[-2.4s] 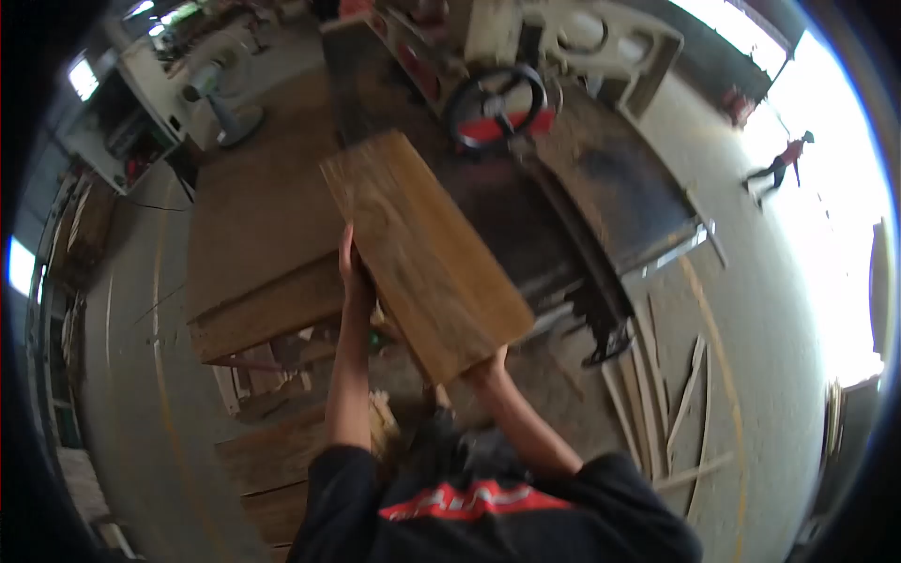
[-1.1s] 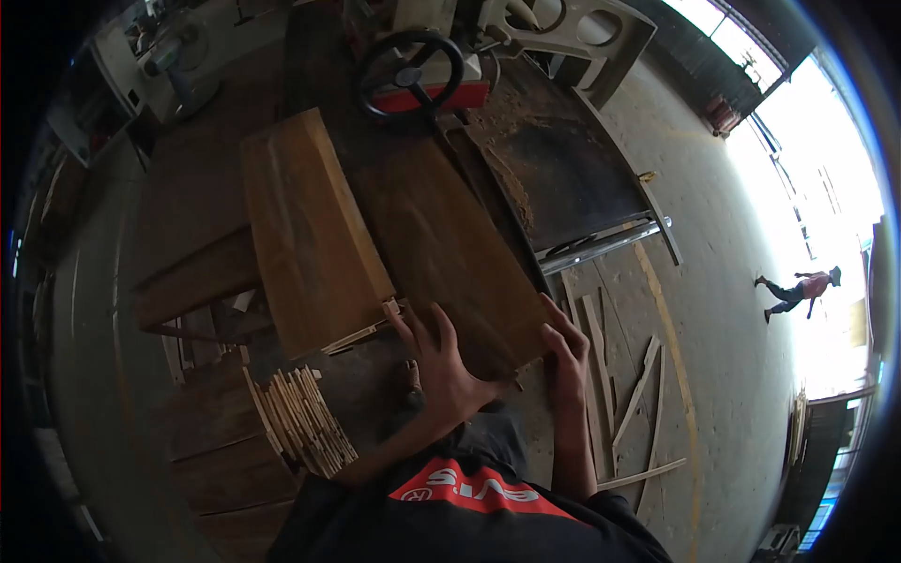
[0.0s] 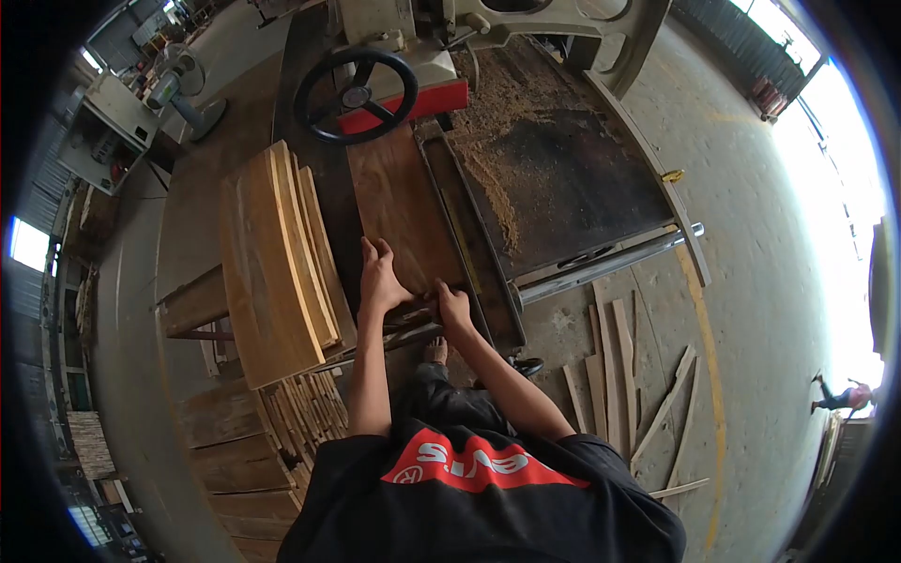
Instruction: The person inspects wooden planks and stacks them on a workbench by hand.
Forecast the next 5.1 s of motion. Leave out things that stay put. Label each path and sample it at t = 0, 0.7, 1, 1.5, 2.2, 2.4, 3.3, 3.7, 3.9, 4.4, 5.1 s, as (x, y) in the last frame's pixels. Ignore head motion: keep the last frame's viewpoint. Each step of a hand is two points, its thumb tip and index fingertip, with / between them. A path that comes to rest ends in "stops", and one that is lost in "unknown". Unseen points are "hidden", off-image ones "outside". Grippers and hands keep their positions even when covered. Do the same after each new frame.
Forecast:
brown wooden plank: (401, 208) (375, 181) (377, 172) (370, 158) (370, 158) (370, 158) hidden hidden hidden hidden hidden
dark-grained wooden plank: (265, 265) (265, 265) (265, 265) (269, 278) (408, 285) (401, 260) (375, 180) (358, 172) (361, 163) stops
pale wooden plank: hidden hidden hidden hidden (275, 260) (275, 260) (275, 260) (275, 260) (276, 255) (325, 272) (396, 290)
left hand: (421, 297)/(379, 240) (405, 235)/(382, 210) (295, 288)/(238, 284) (316, 319)/(258, 311) (458, 385)/(409, 323) (444, 355)/(399, 297) (408, 221)/(378, 210) (344, 265)/(293, 233) (278, 287)/(234, 295) (305, 363)/(276, 334) (454, 411)/(419, 365)
right hand: (435, 279)/(427, 296) (425, 226)/(416, 242) (419, 204)/(412, 217) (332, 304)/(335, 276) (463, 337)/(468, 304) (450, 326)/(440, 316) (431, 245)/(422, 256) (420, 213)/(411, 223) (412, 205)/(400, 213) (370, 282)/(368, 267) (436, 399)/(443, 337)

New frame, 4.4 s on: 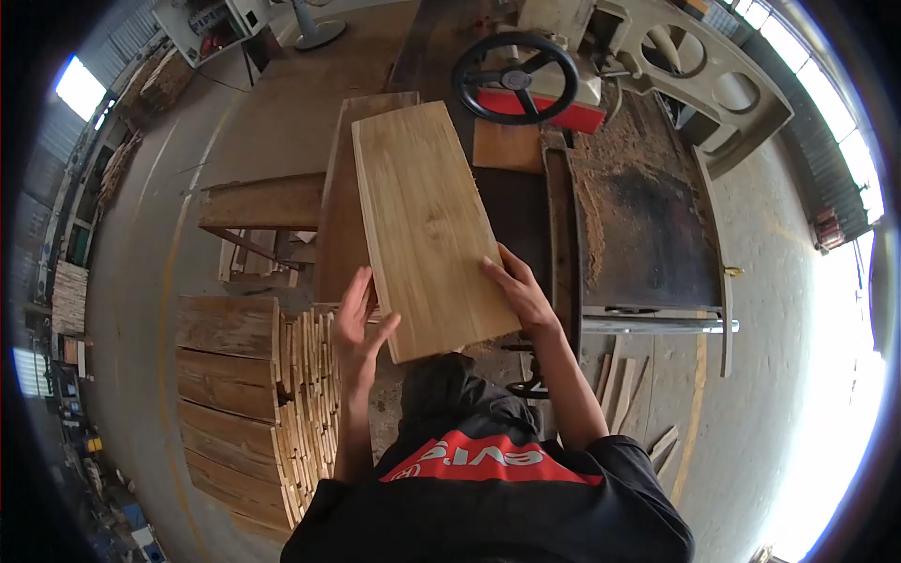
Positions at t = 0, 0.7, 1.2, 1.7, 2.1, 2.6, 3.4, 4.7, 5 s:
pale wooden plank: (428, 229) (500, 276) (497, 247) (505, 207) (503, 182) (500, 165) (498, 149) hidden hidden
wooden plank with a split: (342, 197) (342, 197) (342, 197) (342, 197) (342, 197) (342, 197) (443, 252) (508, 214) (508, 184)
left hand: (398, 314)/(364, 272) (516, 409)/(499, 355) (482, 352)/(482, 297) (498, 291)/(497, 240) (496, 252)/(497, 202) (407, 196)/(345, 163) (434, 315)/(391, 278) (521, 287)/(503, 253) (511, 227)/(504, 210)
right hand: (484, 259)/(479, 243) (505, 392)/(529, 337) (523, 334)/(513, 316) (517, 312)/(508, 309) (518, 243)/(509, 258) (519, 210)/(513, 221) (497, 302)/(501, 271) (521, 301)/(512, 309) (520, 257)/(509, 270)

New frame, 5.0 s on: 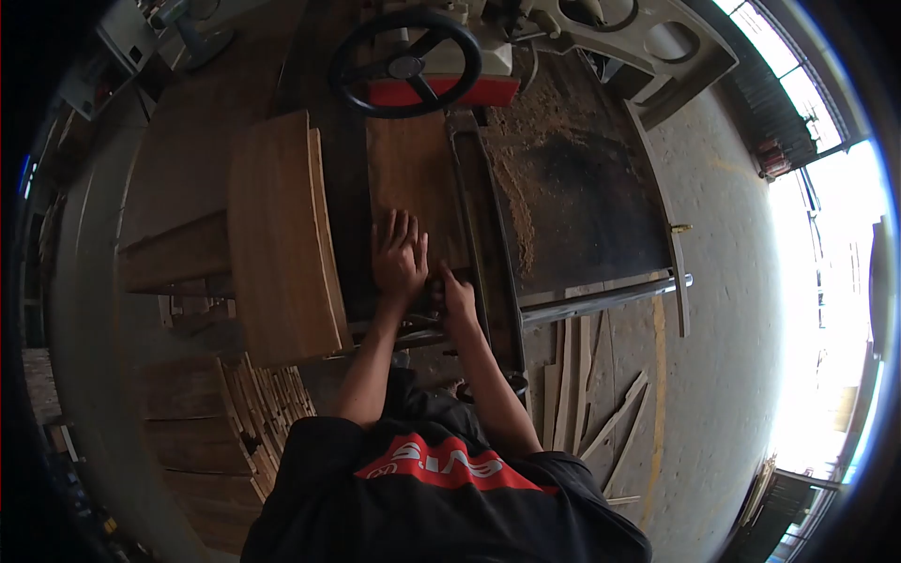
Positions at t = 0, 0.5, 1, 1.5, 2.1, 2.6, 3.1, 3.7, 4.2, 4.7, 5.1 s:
wooden plank with a split: (414, 187) (403, 149) (409, 138) (409, 138) hidden hidden hidden hidden hidden hidden hidden
reddish wooden plank: (279, 239) (279, 239) (280, 238) (377, 290) (394, 308) (409, 275) (423, 226) (419, 179) (405, 155) (417, 142) (417, 142)
wooden plank with pale edge: hidden hidden hidden (273, 240) (273, 240) (273, 240) (273, 240) (273, 240) (273, 240) (305, 254) (418, 299)
left hand: (424, 237)/(414, 218) (409, 177)/(375, 166) (286, 270)/(238, 265) (408, 395)/(343, 347) (355, 333)/(357, 320) (360, 284)/(358, 280) (418, 245)/(389, 222) (399, 158)/(388, 155) (297, 221)/(249, 217) (328, 252)/(268, 254) (352, 334)/(392, 296)
right hand: (441, 263)/(433, 278) (435, 198)/(431, 213) (355, 260)/(371, 232) (431, 358)/(444, 311) (418, 411)/(425, 378) (458, 355)/(436, 352) (445, 307)/(431, 316) (437, 227)/(421, 248) (428, 185)/(418, 203) (349, 295)/(343, 267) (393, 400)/(420, 347)

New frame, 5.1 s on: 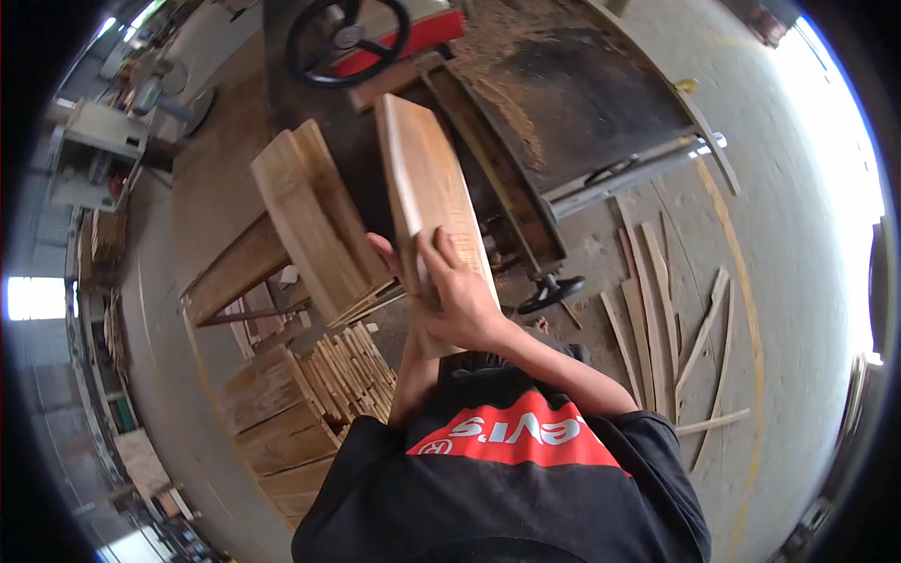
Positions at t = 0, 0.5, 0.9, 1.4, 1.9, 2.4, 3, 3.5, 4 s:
wooden plank with pale edge: (434, 211) (431, 208) (431, 169) (413, 125) (389, 105) (383, 89) (383, 89) hidden hidden
narrow light wooden plank: (307, 225) (307, 225) (307, 225) (307, 225) (307, 225) (314, 223) (401, 229) (434, 185) (425, 141)
left hand: (372, 252)/(408, 216) (387, 227)/(415, 214) (458, 206)/(393, 192) (428, 141)/(374, 135) (386, 114)/(345, 113) (340, 219)/(280, 226) (358, 235)/(414, 204) (448, 223)/(404, 206) (445, 167)/(405, 153)
right hand: (418, 297)/(427, 234) (492, 276)/(492, 242) (486, 247)/(480, 248) (452, 175)/(442, 199) (428, 130)/(424, 150) (427, 165)/(418, 178) (462, 291)/(453, 258) (478, 263)/(477, 250) (469, 216)/(467, 233)

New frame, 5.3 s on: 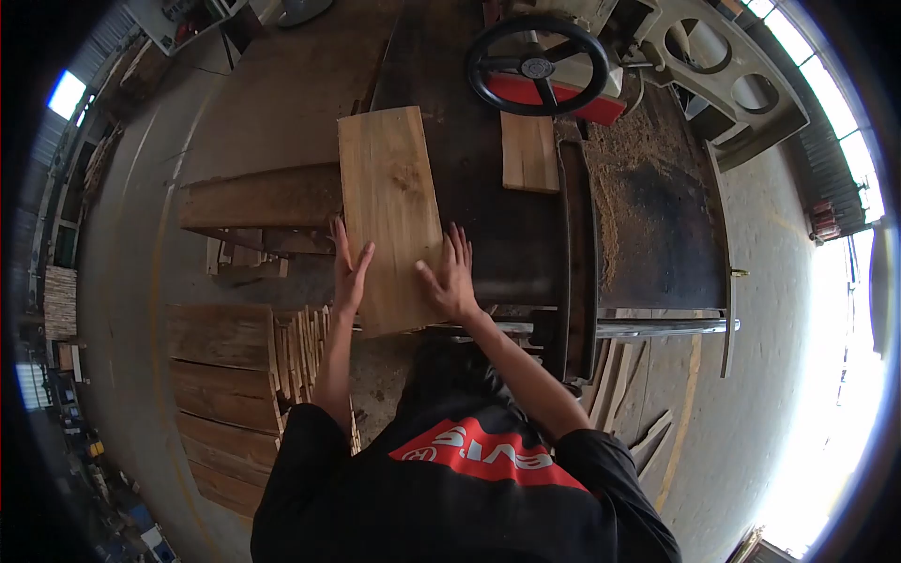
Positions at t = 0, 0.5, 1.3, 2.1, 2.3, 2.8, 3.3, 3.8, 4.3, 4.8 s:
wooden plank with a knot: (391, 218) (464, 254) (529, 226) (510, 167) (509, 159) (519, 132) (519, 132) (519, 132) hidden hidden
narrow wooden plank: hidden (373, 224) (373, 224) (373, 224) (373, 224) (400, 243) (488, 301) (520, 274) (540, 212) (538, 176)
left hand: (368, 244)/(334, 220) (481, 283)/(461, 256) (500, 320)/(492, 259) (504, 245)/(483, 177) (444, 232)/(394, 200) (408, 238)/(383, 227) (464, 294)/(463, 289) (521, 285)/(489, 237) (543, 223)/(516, 184) (533, 149)/(498, 124)
right hand: (427, 262)/(447, 234) (497, 325)/(477, 306) (533, 344)/(510, 344) (536, 233)/(525, 240) (536, 215)/(528, 221) (499, 317)/(491, 309) (516, 389)/(540, 351) (519, 370)/(521, 348) (530, 304)/(510, 317) (534, 227)/(516, 242)

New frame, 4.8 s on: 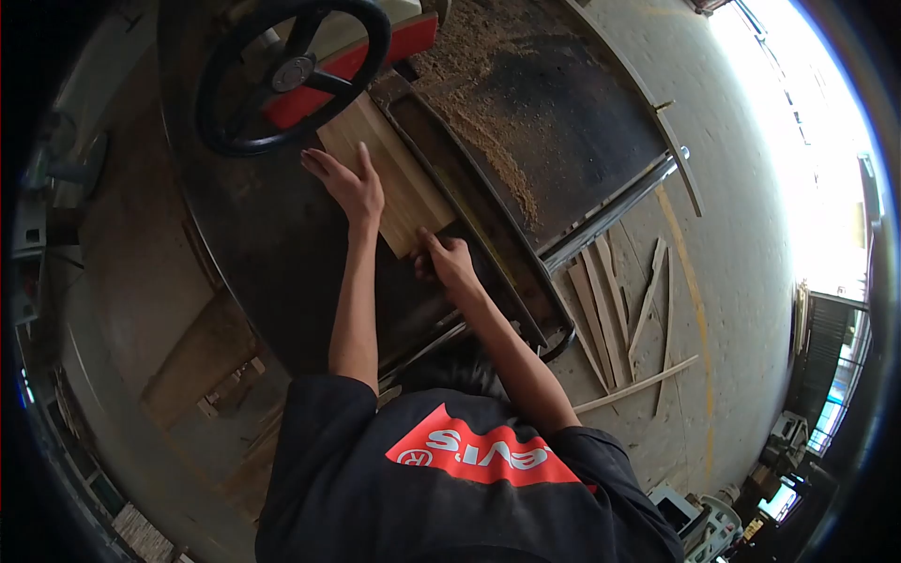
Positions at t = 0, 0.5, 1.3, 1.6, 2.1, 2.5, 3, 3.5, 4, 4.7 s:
narrow wooden plank: (386, 176) (359, 162) (359, 162) hidden hidden hidden hidden hidden hidden hidden
bundle of wooden planks: hidden hidden (392, 560) (392, 560) (392, 560) (392, 560) (392, 560) (396, 555) (402, 558) (407, 548)
left hand: (363, 144)/(310, 147) (348, 322)/(330, 306) (514, 477)/(521, 472) (538, 470)/(540, 461) (528, 513)/(528, 505) (489, 525)/(489, 517) outside outside outside outside
right hand: (421, 226)/(414, 252) (397, 213)/(386, 227) outside outside outside outside (437, 545)/(438, 533) (432, 554)/(439, 540) (440, 558)/(445, 542) (446, 552)/(449, 538)

